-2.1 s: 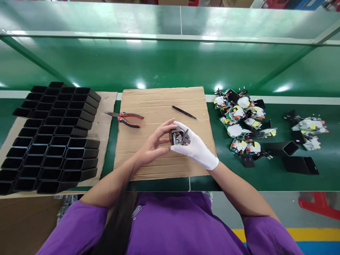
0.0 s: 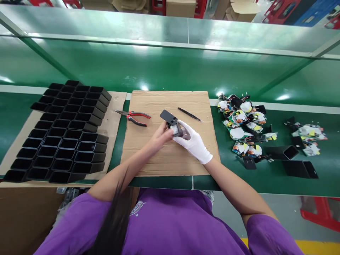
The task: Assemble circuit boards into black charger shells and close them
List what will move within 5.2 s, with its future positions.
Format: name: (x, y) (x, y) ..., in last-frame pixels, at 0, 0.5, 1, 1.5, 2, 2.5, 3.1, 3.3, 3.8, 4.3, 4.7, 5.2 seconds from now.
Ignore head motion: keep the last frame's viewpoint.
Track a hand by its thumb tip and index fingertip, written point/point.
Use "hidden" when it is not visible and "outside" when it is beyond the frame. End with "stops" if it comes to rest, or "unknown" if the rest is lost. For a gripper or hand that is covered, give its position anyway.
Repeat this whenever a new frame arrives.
black charger with circuit board and plug cap: (175, 127) (164, 124) (162, 124) (166, 125) (173, 131) (178, 132) (176, 132) (175, 133) (173, 132) (174, 128) (174, 135) (159, 75)
left hand: (175, 129)/(176, 116) (152, 112)/(173, 122) (150, 110)/(174, 125) (177, 132)/(167, 118) (178, 138)/(172, 122) (180, 142)/(176, 124) (169, 123)/(177, 124) (166, 120)/(182, 133) (164, 118)/(183, 136) (166, 119)/(175, 124) (182, 141)/(177, 122) (169, 125)/(168, 113)
right hand: (173, 137)/(175, 120) (187, 128)/(178, 124) (189, 128)/(178, 126) (187, 135)/(178, 129) (173, 143)/(170, 130) (176, 143)/(172, 134) (179, 140)/(176, 124) (171, 149)/(174, 122) (172, 145)/(174, 124) (175, 139)/(177, 122) (173, 138)/(173, 125) (176, 85)/(180, 80)

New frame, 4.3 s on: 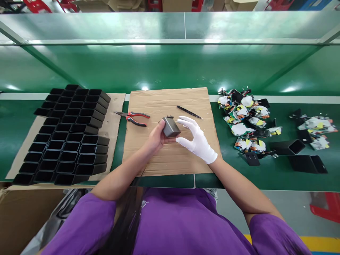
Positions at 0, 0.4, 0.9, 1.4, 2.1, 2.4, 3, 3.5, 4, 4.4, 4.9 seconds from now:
black charger with circuit board and plug cap: (171, 127) (169, 134) (149, 74) (108, 75) stops
white-padded circuit board with black plug cap: (224, 101) (224, 101) (224, 101) (224, 101) (194, 125) (179, 132) (180, 133) (188, 130) (190, 128) (191, 127) (188, 132)
black charger shell: (95, 140) (95, 140) (95, 140) (95, 140) (95, 140) (95, 140) (95, 140) (111, 132) (129, 124) (165, 130) (169, 134)
left hand: (164, 118)/(174, 123) (181, 140)/(176, 121) (168, 124)/(166, 112) (168, 126)/(172, 121) (176, 132)/(183, 132) (176, 139)/(186, 132) (181, 143)/(181, 127) (117, 129)/(111, 129) (126, 129)/(128, 128) (170, 139)/(167, 116) (175, 142)/(171, 125)
right hand: (175, 138)/(176, 121) (173, 137)/(172, 124) (174, 83)/(178, 78) (206, 91)/(205, 86) (192, 132)/(188, 115) (179, 138)/(177, 118) (178, 137)/(178, 123) (189, 122)/(188, 128) (192, 121)/(188, 127) (192, 121)/(188, 124) (189, 142)/(187, 118)

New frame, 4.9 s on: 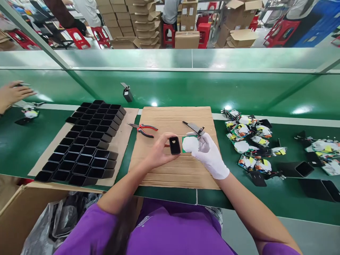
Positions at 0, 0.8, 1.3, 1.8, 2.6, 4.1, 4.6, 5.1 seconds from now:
white-padded circuit board with black plug cap: (191, 144) (183, 152) (184, 151) (185, 150) (183, 151) stops
black charger shell: (174, 145) (177, 152) stops
left hand: (179, 154)/(176, 137) (182, 160)/(184, 142) (182, 161)/(185, 143) (182, 162)/(184, 143) (179, 160)/(183, 143) stops
right hand: (191, 153)/(191, 132) (180, 163)/(187, 143) (180, 161)/(187, 142) (181, 159)/(187, 140) (179, 160)/(184, 143) (179, 162)/(182, 143) stops

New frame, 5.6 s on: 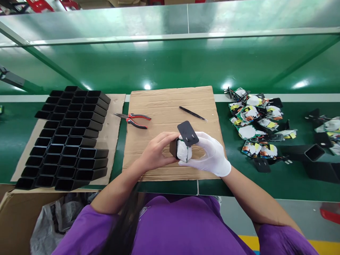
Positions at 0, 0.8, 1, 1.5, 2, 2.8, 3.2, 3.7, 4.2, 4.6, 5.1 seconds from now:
white-padded circuit board with black plug cap: (183, 150) (183, 149) (190, 146) (184, 149) (183, 148) (183, 148) (183, 148) (183, 148) (183, 148) (182, 148) (180, 142)
left hand: (178, 154)/(183, 136) (179, 153)/(182, 135) (182, 154)/(183, 134) (180, 153)/(182, 134) (179, 153)/(182, 134) (178, 151)/(181, 134) (179, 152)/(181, 135) (179, 153)/(181, 134) (178, 152)/(182, 134) (178, 152)/(182, 134) (181, 152)/(178, 130)
right hand: (178, 159)/(180, 139) (177, 160)/(180, 139) (182, 158)/(188, 133) (178, 161)/(180, 141) (178, 159)/(180, 137) (177, 157)/(182, 136) (178, 159)/(182, 136) (177, 158)/(182, 136) (177, 158)/(180, 136) (177, 159)/(180, 136) (179, 162)/(178, 124)

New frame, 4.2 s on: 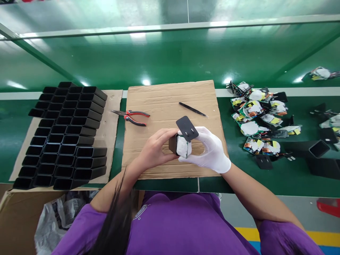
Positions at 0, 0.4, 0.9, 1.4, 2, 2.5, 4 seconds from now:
white-padded circuit board with black plug cap: (183, 147) (183, 147) (180, 139) (182, 140) (182, 140) (208, 131) (183, 145)
right hand: (177, 157)/(181, 134) (178, 158)/(180, 134) (179, 160)/(178, 121) (177, 141)/(172, 135) (178, 151)/(178, 128) (207, 144)/(203, 119) (178, 159)/(181, 131)

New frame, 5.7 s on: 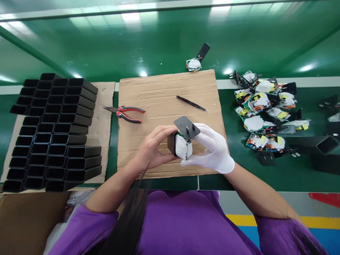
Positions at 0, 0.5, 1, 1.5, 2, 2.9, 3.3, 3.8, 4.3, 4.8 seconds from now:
white-padded circuit board with black plug cap: (183, 147) (181, 145) (178, 137) (173, 129) (145, 111) (159, 125) (170, 125) (167, 124) (162, 123) (135, 118)
black charger shell: (173, 143) (172, 142) (176, 135) (177, 131) (150, 114) (161, 124) (175, 126) (171, 124) (166, 121) (135, 123)
green and white circuit board with black plug cap: (194, 64) (194, 64) (194, 64) (194, 64) (194, 64) (194, 103) (199, 96) stops
left hand: (182, 153)/(183, 129) (181, 150)/(181, 129) (176, 149)/(177, 123) (175, 135)/(177, 121) (140, 104)/(142, 104) (157, 123)/(156, 109) (168, 131)/(167, 114) (169, 128)/(166, 115) (157, 118)/(160, 105) (134, 113)/(151, 111)
right hand: (177, 164)/(179, 131) (176, 159)/(177, 130) (170, 150)/(172, 119) (166, 137)/(168, 118) (154, 79)/(152, 57) (181, 110)/(183, 91) (164, 133)/(164, 114) (163, 130)/(166, 112) (163, 133)/(166, 108) (175, 124)/(167, 115)

